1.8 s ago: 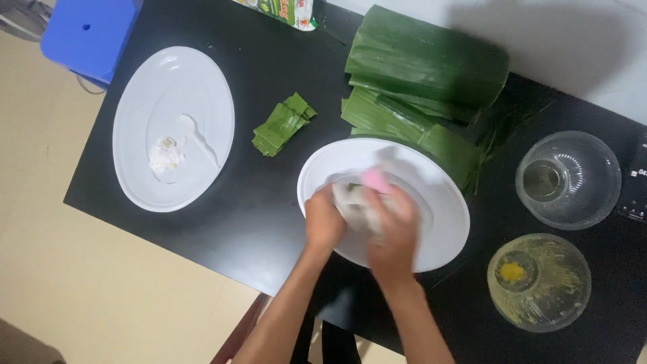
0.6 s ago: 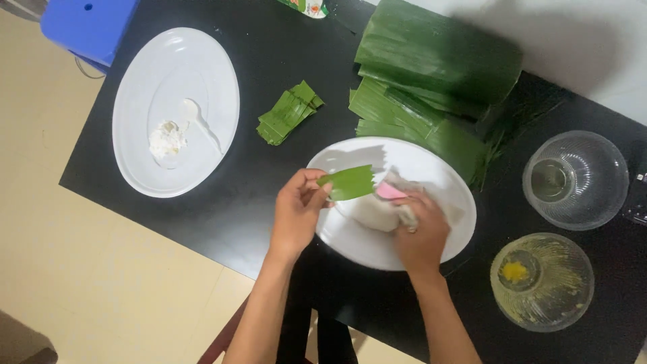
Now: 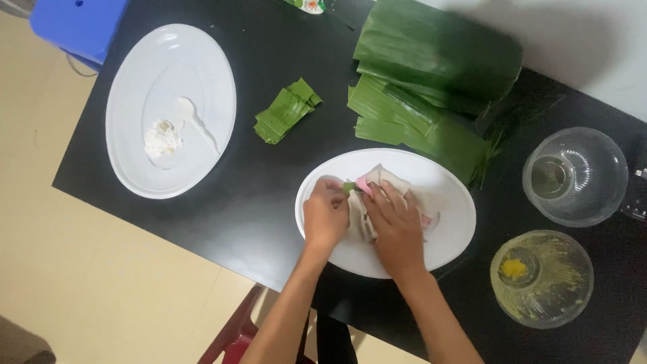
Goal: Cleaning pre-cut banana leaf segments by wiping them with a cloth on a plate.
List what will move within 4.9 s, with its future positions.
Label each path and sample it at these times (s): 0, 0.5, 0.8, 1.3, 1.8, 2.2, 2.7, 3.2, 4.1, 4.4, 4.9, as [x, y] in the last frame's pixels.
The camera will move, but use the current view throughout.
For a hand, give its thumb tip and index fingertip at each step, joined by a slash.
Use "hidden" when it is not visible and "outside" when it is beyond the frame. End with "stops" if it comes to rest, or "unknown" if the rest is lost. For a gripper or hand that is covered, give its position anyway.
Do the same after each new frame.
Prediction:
white and pink cloth: [379, 202] [390, 200] [473, 224] [370, 202] [378, 203] [369, 203] [369, 204] [371, 203] [370, 203] [378, 202] [383, 198]
jagged banana leaf piece: [349, 188] [343, 180] [365, 201] [348, 197] [332, 194] [281, 118] stops
short banana leaf strip: hidden hidden hidden hidden hidden hidden [366, 110] [366, 130] hidden hidden hidden
left hand: [347, 198]/[340, 188] [327, 192]/[329, 182] [342, 209]/[359, 203] [353, 200]/[345, 189] [311, 195]/[311, 181] [258, 133]/[267, 123] [365, 133]/[363, 111] [344, 136]/[348, 129] [352, 215]/[357, 204] stops
right hand: [372, 214]/[362, 195] [405, 207]/[404, 191] [486, 241]/[499, 208] [356, 217]/[355, 197] [371, 218]/[363, 196] [369, 204]/[361, 201] [368, 201]/[363, 202] [381, 205]/[369, 199] [367, 230]/[359, 204] [382, 221]/[376, 200] [372, 225]/[374, 193]

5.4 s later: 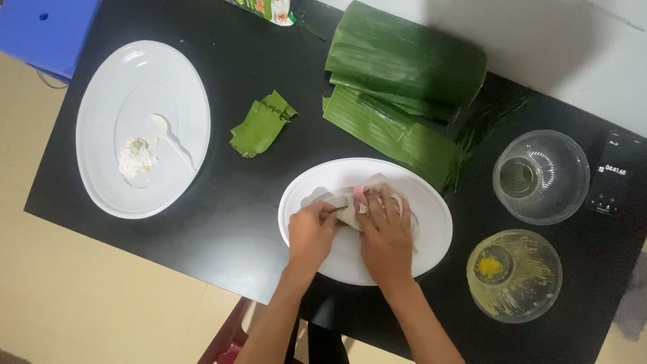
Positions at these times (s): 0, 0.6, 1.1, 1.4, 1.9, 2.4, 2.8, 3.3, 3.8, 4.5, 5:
white and pink cloth: [366, 205] [414, 211] [357, 206] [374, 206] [371, 203] [413, 218] [357, 204] [368, 209] [365, 204] [364, 202] [371, 201]
short banana leaf strip: [337, 210] [348, 203] [340, 210] [335, 213] [327, 216] [341, 213] [322, 206] [298, 196] [272, 157] [264, 134] [264, 134]
left hand: [335, 216]/[337, 213] [335, 217]/[332, 210] [343, 215]/[334, 204] [337, 219]/[330, 204] [327, 225]/[329, 206] [336, 217]/[333, 203] [335, 210]/[336, 206] [277, 198]/[281, 197] [259, 171]/[252, 149] [374, 132]/[376, 124] [396, 132]/[404, 107]
right hand: [360, 220]/[357, 213] [419, 221]/[424, 192] [352, 223]/[341, 207] [362, 223]/[353, 211] [362, 219]/[347, 205] [410, 235]/[413, 212] [349, 219]/[341, 206] [366, 225]/[357, 214] [364, 221]/[353, 202] [354, 213]/[354, 207] [355, 211]/[356, 208]

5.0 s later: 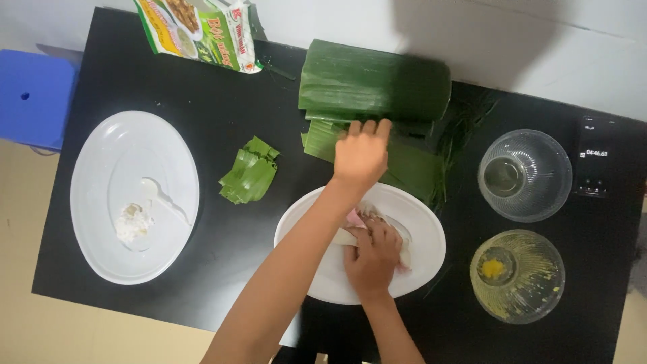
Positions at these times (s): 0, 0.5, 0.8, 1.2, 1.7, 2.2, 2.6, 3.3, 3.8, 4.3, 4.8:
white and pink cloth: [368, 224] [364, 228] [418, 246] [332, 237] [363, 235] [395, 245] [345, 253] [398, 303] [398, 260] [359, 265] [348, 250]
empty white oval plate: [360, 243] [360, 243] [360, 243] [360, 243] [360, 243] [360, 243] [360, 243] [359, 254] [356, 272] [359, 261] [350, 243]
long banana leaf strip: [382, 130] [324, 161] [343, 235] [357, 237] [333, 241] [309, 245] [322, 227] [326, 232] [333, 239] [324, 230] [314, 250]
left hand: [380, 153]/[382, 129] [313, 166]/[316, 146] [324, 236]/[324, 230] [326, 244]/[325, 234] [320, 242]/[321, 235] [295, 250]/[289, 242] [300, 233]/[302, 234] [304, 241]/[305, 240] [315, 249]/[320, 241] [307, 248]/[313, 238] [323, 240]/[328, 237]
right hand: [355, 236]/[354, 233] [358, 236]/[350, 223] [425, 254]/[435, 228] [336, 254]/[321, 234] [365, 252]/[354, 233] [407, 267]/[400, 233] [341, 265]/[330, 249] [393, 318]/[374, 291] [418, 261]/[409, 257] [363, 293]/[355, 272] [360, 259]/[362, 244]

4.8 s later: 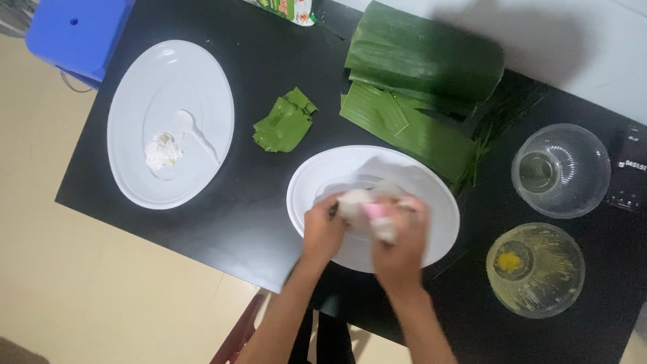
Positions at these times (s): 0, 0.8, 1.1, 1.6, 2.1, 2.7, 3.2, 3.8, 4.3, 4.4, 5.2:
white and pink cloth: [371, 210] [444, 200] [356, 202] [368, 202] [372, 206] [381, 204] [357, 188] [384, 194] [389, 195] [355, 188] [359, 189]
long banana leaf strip: [334, 209] [354, 198] [381, 199] [338, 207] [335, 201] [340, 200] [388, 192] [333, 183] [352, 192] [390, 187] [279, 126]
left hand: [344, 200]/[349, 200] [340, 194]/[341, 192] [344, 208]/[340, 180] [341, 213]/[327, 182] [327, 207]/[329, 196] [336, 190]/[341, 182] [337, 196]/[337, 200] [315, 183]/[313, 181] [351, 191]/[345, 178] [343, 193]/[339, 174] [252, 134]/[250, 130]
right hand: [381, 221]/[386, 205] [443, 214]/[452, 208] [360, 210]/[345, 199] [375, 216]/[362, 199] [381, 228]/[365, 196] [386, 229]/[368, 192] [368, 205]/[354, 174] [392, 210]/[379, 190] [397, 230]/[385, 198] [366, 211]/[352, 179] [370, 210]/[355, 182]

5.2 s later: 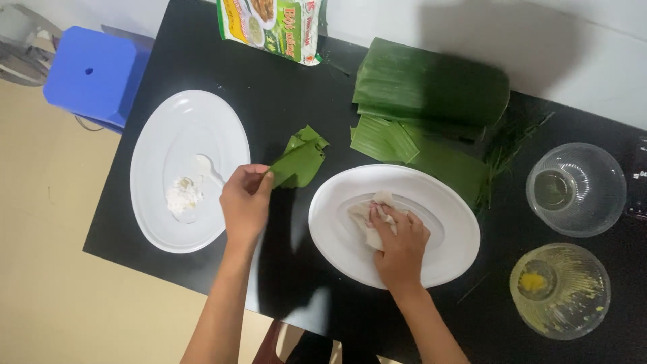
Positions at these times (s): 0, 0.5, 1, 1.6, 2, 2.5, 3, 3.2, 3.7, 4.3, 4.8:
white and pink cloth: [375, 218] [380, 230] [387, 225] [423, 216] [371, 213] [393, 211] [393, 219] [375, 209] [392, 209] [439, 234] [378, 212]
rectangular banana leaf piece: [402, 143] [406, 143] [383, 136] [360, 208] [391, 205] [353, 206] [368, 216] [365, 217] [357, 218] [371, 218] [358, 216]
left hand: [269, 176]/[267, 171] [412, 163]/[401, 133] [398, 151]/[376, 128] [344, 215]/[350, 198] [356, 216]/[358, 218] [338, 214]/[336, 211] [369, 218]/[363, 204] [365, 216]/[355, 204] [343, 222]/[330, 211] [376, 224]/[366, 222] [366, 216]/[367, 208]
right hand: [388, 238]/[371, 212] [384, 237]/[374, 222] [388, 233]/[375, 221] [420, 229]/[428, 209] [381, 237]/[370, 208] [406, 232]/[392, 207] [404, 237]/[387, 217] [385, 237]/[376, 205] [406, 236]/[390, 207] [437, 245]/[441, 239] [382, 236]/[376, 208]

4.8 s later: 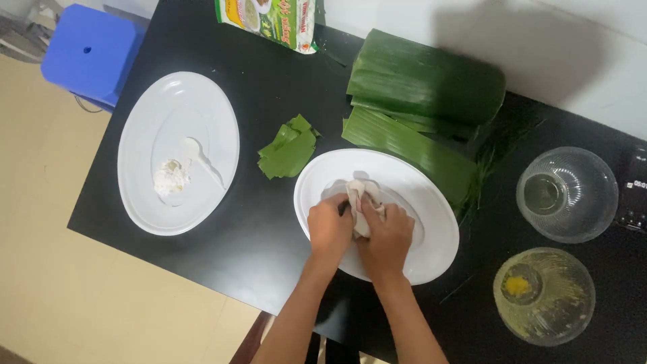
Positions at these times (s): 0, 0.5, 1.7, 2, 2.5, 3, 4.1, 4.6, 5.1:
white and pink cloth: [364, 204] [381, 205] [376, 203] [378, 205] [418, 221] [364, 193] [394, 207] [386, 214] [359, 201]
rectangular banana leaf piece: [344, 207] [337, 203] [349, 210] [332, 207] [359, 202] hidden [350, 194] [345, 196] [352, 198]
left hand: [351, 208]/[353, 201] [325, 197]/[329, 200] [353, 211]/[345, 200] [336, 207]/[339, 195] [348, 201]/[354, 195] [350, 201]/[343, 191] [353, 198]/[353, 194] [343, 206]/[339, 209] [347, 212]/[346, 200]
right hand: [367, 229]/[362, 200] [388, 222]/[379, 202] [384, 220]/[373, 201] [385, 219]/[372, 201] [413, 224]/[428, 204] [374, 216]/[365, 192] [395, 215]/[399, 205] [390, 221]/[397, 208] [360, 212]/[359, 198]

